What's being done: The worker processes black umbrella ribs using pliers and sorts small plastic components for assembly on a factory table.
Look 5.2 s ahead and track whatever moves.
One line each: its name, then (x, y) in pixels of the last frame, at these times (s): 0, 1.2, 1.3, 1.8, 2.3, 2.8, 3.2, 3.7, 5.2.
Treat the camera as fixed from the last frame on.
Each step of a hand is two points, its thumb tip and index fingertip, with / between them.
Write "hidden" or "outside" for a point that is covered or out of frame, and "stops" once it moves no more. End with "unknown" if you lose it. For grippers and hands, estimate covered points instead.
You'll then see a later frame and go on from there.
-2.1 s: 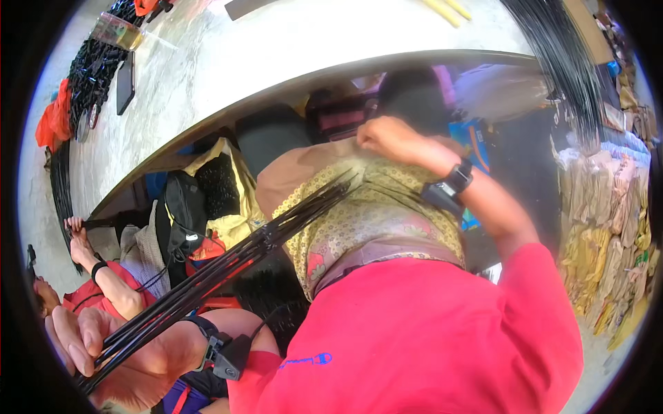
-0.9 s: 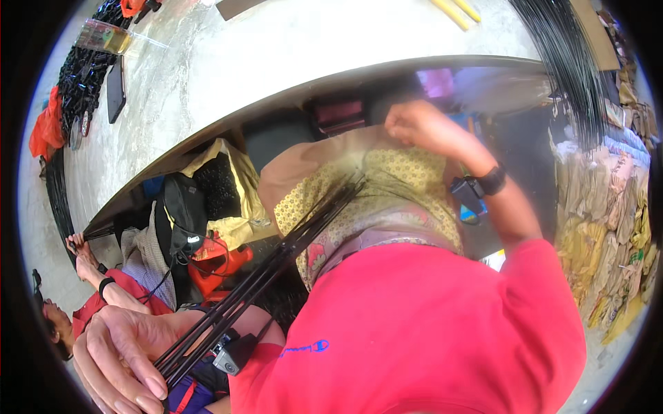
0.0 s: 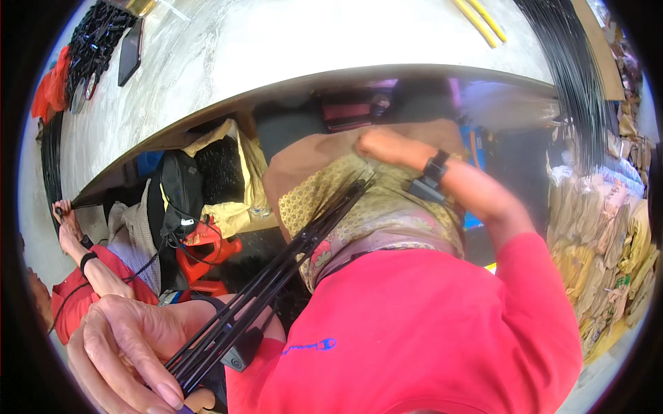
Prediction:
black umbrella rib assembly: (278, 275) (267, 283) (267, 283) (266, 283) (261, 283) (223, 254) (265, 203) (448, 84) (347, 98)
right hand: (367, 153)/(372, 152) (372, 153)/(370, 152) (373, 153)/(370, 152) (376, 150)/(371, 150) (376, 147)/(376, 147) (380, 142)/(381, 137) (394, 143)/(396, 141) (434, 113)/(431, 115) (402, 26)/(401, 3)

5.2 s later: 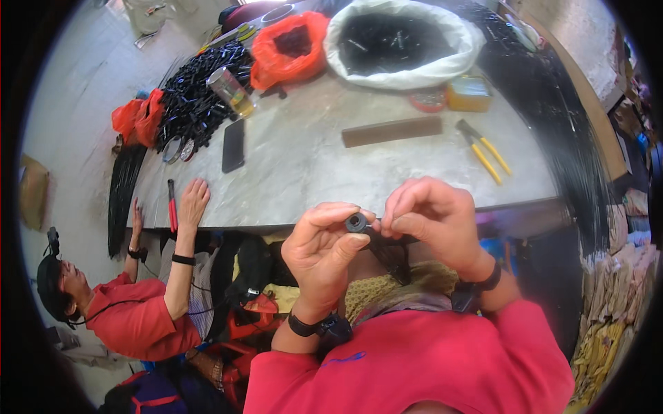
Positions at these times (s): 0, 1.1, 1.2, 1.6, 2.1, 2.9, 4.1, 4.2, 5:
black umbrella rib assembly: (379, 243) (362, 244) (363, 245) (366, 250) (374, 249) (354, 250) (361, 253) (362, 254) (360, 261)
yellow-handled pliers: (483, 151) (483, 151) (483, 151) (483, 151) (483, 151) (484, 144) (423, 226) (421, 227) (418, 233)
left hand: (366, 237)/(352, 211) (349, 236)/(329, 212) (350, 237)/(329, 214) (353, 240)/(333, 217) (357, 238)/(342, 216) (337, 227)/(327, 204) (351, 221)/(339, 199) (351, 222)/(339, 201) (353, 233)/(342, 213)
right hand: (397, 221)/(398, 212) (358, 221)/(358, 214) (358, 223)/(358, 216) (356, 226)/(360, 219) (362, 230)/(355, 197) (485, 139)/(481, 144) (425, 253)/(422, 243) (422, 254)/(423, 243) (424, 266)/(421, 247)

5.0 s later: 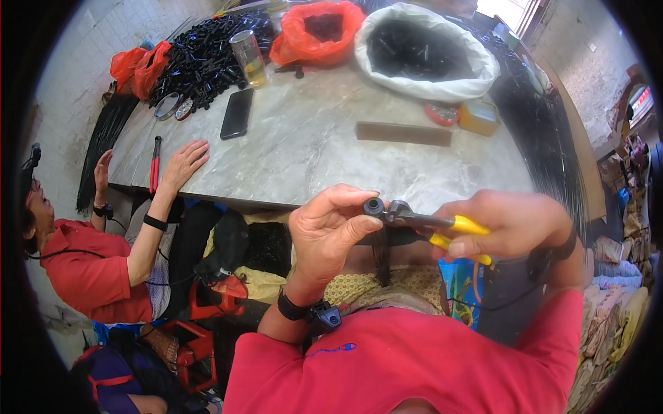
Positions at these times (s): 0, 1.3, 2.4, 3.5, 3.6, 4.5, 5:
black umbrella rib assembly: (380, 248) (380, 250) (385, 241) (338, 239) (339, 239) (335, 244) (339, 246)
yellow-handled pliers: (439, 228) (455, 219) (436, 213) (398, 227) (396, 226) (381, 238) (408, 222)
left hand: (377, 219)/(370, 196) (376, 220)/(372, 196) (366, 211)/(359, 189) (290, 210)/(290, 189) (291, 209)/(290, 188) (285, 225)/(285, 198) (291, 229)/(290, 201)
right hand: (450, 257)/(440, 242) (471, 244)/(468, 227) (443, 235)/(454, 231) (396, 243)/(395, 247) (394, 244)/(392, 246) (380, 254)/(375, 249) (408, 231)/(399, 232)

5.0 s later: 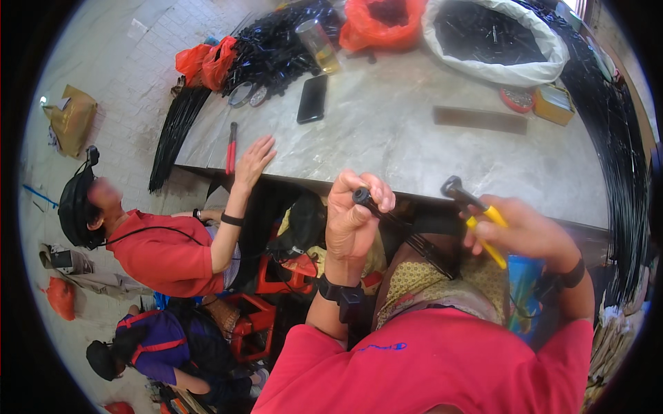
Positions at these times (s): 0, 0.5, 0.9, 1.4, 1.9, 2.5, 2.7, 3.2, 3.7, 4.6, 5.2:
black umbrella rib assembly: (407, 234) (415, 228) (418, 231) (418, 234) (423, 234) (427, 228) (430, 224) (434, 224) (435, 229) (440, 229) (448, 228)
yellow-handled pliers: (478, 215) (531, 192) (559, 170) (557, 172) (502, 197) (462, 208) (463, 201) (471, 196) (476, 205) (483, 209) (499, 217)
left hand: (361, 214)/(362, 186) (365, 193)/(373, 170) (358, 185)/(382, 168) (350, 183)/(386, 171) (362, 182)/(396, 171) (379, 175)/(409, 159) (383, 172)/(412, 155) (395, 174)/(421, 158) (396, 182)/(423, 167) (405, 183)/(426, 173) (420, 182)/(438, 179)
right hand: (478, 224)/(469, 224) (527, 202)/(528, 196) (556, 179)/(566, 173) (551, 178)/(560, 173) (501, 213)/(490, 202) (467, 227)/(473, 218) (471, 222)/(476, 216) (481, 219)/(487, 213) (478, 227)/(490, 232) (486, 230)/(486, 220) (502, 242)/(493, 231)

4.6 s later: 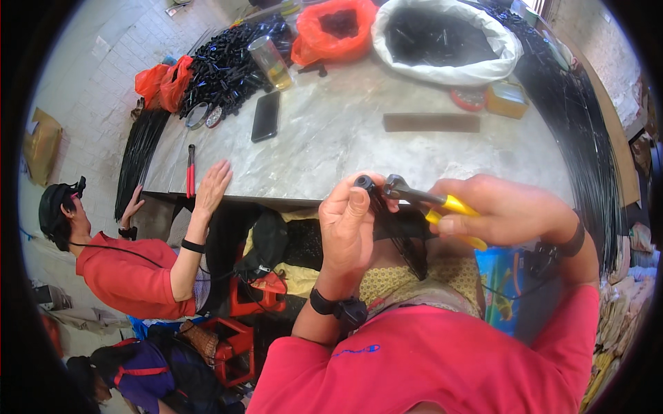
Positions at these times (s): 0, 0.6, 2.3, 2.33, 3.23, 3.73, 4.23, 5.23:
black umbrella rib assembly: (396, 231) (403, 229) (409, 241) (408, 242) (350, 234) (382, 239) (404, 233) (575, 226)
yellow-handled pliers: (435, 206) (452, 213) (450, 206) (449, 207) (512, 150) (521, 161) stops
left hand: (356, 190)/(377, 178) (370, 187)/(389, 183) (369, 189)/(397, 185) (370, 189)/(398, 185) (366, 234)/(365, 229) (337, 237)/(340, 212) (345, 243)/(345, 216) (435, 264)/(442, 265)
right hand: (442, 225)/(441, 216) (460, 235)/(451, 226) (451, 229)/(464, 226) (450, 229)/(462, 226) (504, 163)/(515, 156) (483, 248)/(479, 249) (495, 239)/(491, 242) (647, 142)/(640, 133)

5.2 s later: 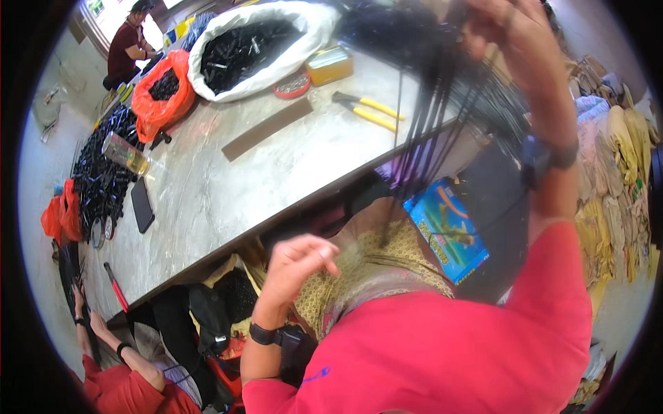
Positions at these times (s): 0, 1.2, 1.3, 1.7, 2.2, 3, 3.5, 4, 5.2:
black umbrella rib assembly: (430, 129) (456, 176) (462, 175) (486, 207) (465, 226) (442, 223) (411, 254) (413, 257) (420, 267)
left hand: (328, 254)/(337, 250) (358, 167)/(371, 159) (353, 175)/(385, 167) (427, 257)/(438, 216) (419, 238)/(421, 225) (389, 206)/(394, 189) (377, 212)/(381, 196) (354, 167)/(361, 154) (396, 208)/(405, 201)
right hand: outside (476, 52)/(473, 59) (503, 50)/(499, 60) (572, 100)/(568, 110) (575, 199)/(580, 194) (453, 247)/(462, 245) (419, 277)/(427, 269) (430, 285)/(430, 286) (420, 255)/(418, 258)

